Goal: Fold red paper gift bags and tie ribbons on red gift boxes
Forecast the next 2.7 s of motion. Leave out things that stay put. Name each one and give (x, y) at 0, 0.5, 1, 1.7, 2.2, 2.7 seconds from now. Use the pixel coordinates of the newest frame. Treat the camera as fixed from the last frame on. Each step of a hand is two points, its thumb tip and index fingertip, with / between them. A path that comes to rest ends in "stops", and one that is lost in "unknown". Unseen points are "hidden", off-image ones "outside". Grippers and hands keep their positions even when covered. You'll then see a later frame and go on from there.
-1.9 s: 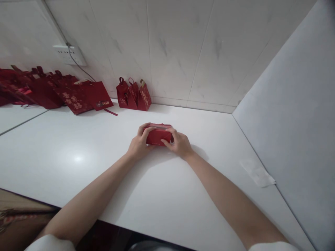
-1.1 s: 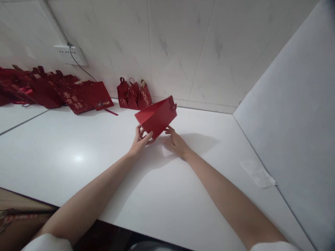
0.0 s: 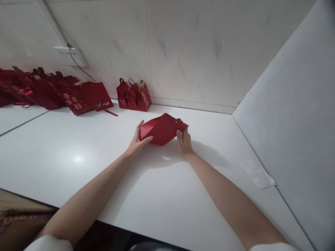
red gift bag with clear window: (163, 130) (145, 127) (140, 126) (150, 123) (147, 133) (147, 136)
left hand: (150, 135)/(145, 122) (132, 126)/(138, 119) (125, 124)/(133, 127) (139, 128)/(140, 120) (138, 138)/(139, 127) (129, 132)/(130, 116)
right hand: (178, 130)/(176, 123) (158, 152)/(156, 150) (163, 142)/(164, 150) (156, 153)/(153, 147) unknown

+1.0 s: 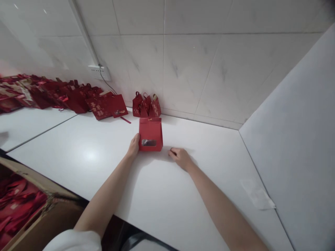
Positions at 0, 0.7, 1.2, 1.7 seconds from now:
red gift bag with clear window: (151, 135) (160, 134) (156, 143) (156, 145)
left hand: (139, 133)/(145, 135) (151, 138)/(152, 131) (148, 146)/(150, 136) (142, 140)/(144, 126)
right hand: (169, 152)/(170, 158) (163, 160)/(160, 155) unknown

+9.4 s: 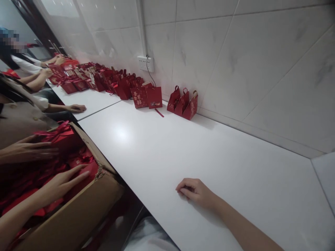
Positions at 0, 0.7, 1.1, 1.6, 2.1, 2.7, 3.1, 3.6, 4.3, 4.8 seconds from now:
red patterned gift bag with gold loop: (191, 107) (191, 107) (191, 107) (193, 103) (204, 131) (207, 139) (205, 146) (207, 154) (210, 154) (216, 148)
right hand: (182, 190)/(178, 193) (182, 189)/(177, 192) (183, 189)/(176, 190) (184, 187)/(174, 186) (197, 166)/(197, 156) (219, 130)/(220, 118) (219, 132)/(212, 128) (241, 125)/(238, 116) (239, 122)/(239, 130) (239, 121)/(233, 123)

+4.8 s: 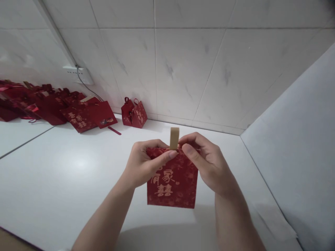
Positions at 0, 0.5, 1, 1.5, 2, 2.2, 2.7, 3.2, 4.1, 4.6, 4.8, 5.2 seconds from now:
red patterned gift bag with gold loop: (172, 178) (176, 173) (175, 183) (170, 180) (165, 169) (165, 169) (175, 167) (171, 181) (178, 157) (191, 143) (182, 126) (173, 128)
left hand: (176, 156)/(173, 157) (172, 154)/(172, 156) (173, 154)/(172, 158) (169, 157)/(169, 161) (159, 145)/(158, 136) (162, 152)/(156, 138) (176, 170)/(182, 164) (167, 163)/(170, 167) (162, 145)/(159, 126) (177, 148)/(185, 153) (168, 135)/(170, 127) (159, 127)/(160, 123)
right hand: (182, 147)/(178, 148) (181, 150)/(180, 153) (181, 152)/(180, 158) (179, 156)/(179, 161) (176, 152)/(169, 146) (170, 154)/(161, 139) (179, 151)/(172, 136) (181, 156)/(172, 131) (187, 147)/(193, 155) (219, 121)/(208, 119) (195, 124)/(190, 119) (181, 132)/(192, 124)

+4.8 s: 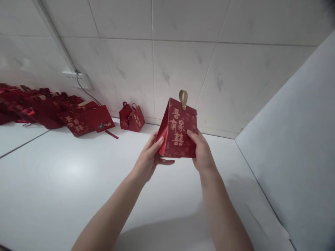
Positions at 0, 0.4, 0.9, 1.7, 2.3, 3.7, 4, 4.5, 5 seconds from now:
red patterned gift bag with gold loop: (178, 130) (170, 132) (173, 139) (163, 144) (161, 145) (164, 141) (164, 146) (168, 150) (168, 153)
left hand: (165, 139)/(167, 132) (156, 131)/(157, 127) (158, 139)/(163, 145) (154, 136)/(155, 147) (150, 132)/(158, 136) (158, 139)/(158, 134) (156, 139)/(159, 143) (155, 170)/(160, 143) (160, 176)/(160, 138)
right hand: (191, 129)/(186, 123) (177, 136)/(188, 129) (181, 136)/(177, 137) (174, 138)/(168, 146) (165, 151)/(170, 125) (172, 144)/(177, 127) (168, 162)/(168, 142) (172, 166)/(171, 149) (172, 180)/(178, 139)

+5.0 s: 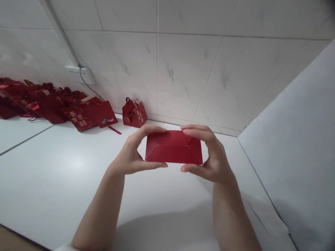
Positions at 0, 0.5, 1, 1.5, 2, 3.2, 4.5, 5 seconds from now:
red patterned gift bag with gold loop: (174, 147) (173, 150) (172, 160) (171, 153) (167, 154) (171, 154) (154, 183) (154, 183)
red ribbon strip: (115, 130) (115, 130) (115, 130) (115, 130) (115, 130) (115, 130) (115, 130) (125, 130)
left hand: (165, 170)/(165, 132) (173, 167)/(173, 145) (169, 155)/(172, 144) (170, 170)/(176, 145) (163, 168)/(171, 150) (166, 167)/(163, 154) (133, 138)/(128, 133) (126, 140)/(127, 139)
right hand: (177, 174)/(185, 133) (174, 166)/(172, 152) (175, 160)/(169, 147) (176, 174)/(174, 136) (172, 169)/(164, 144) (175, 168)/(171, 154) (163, 155)/(164, 157) (163, 154)/(164, 156)

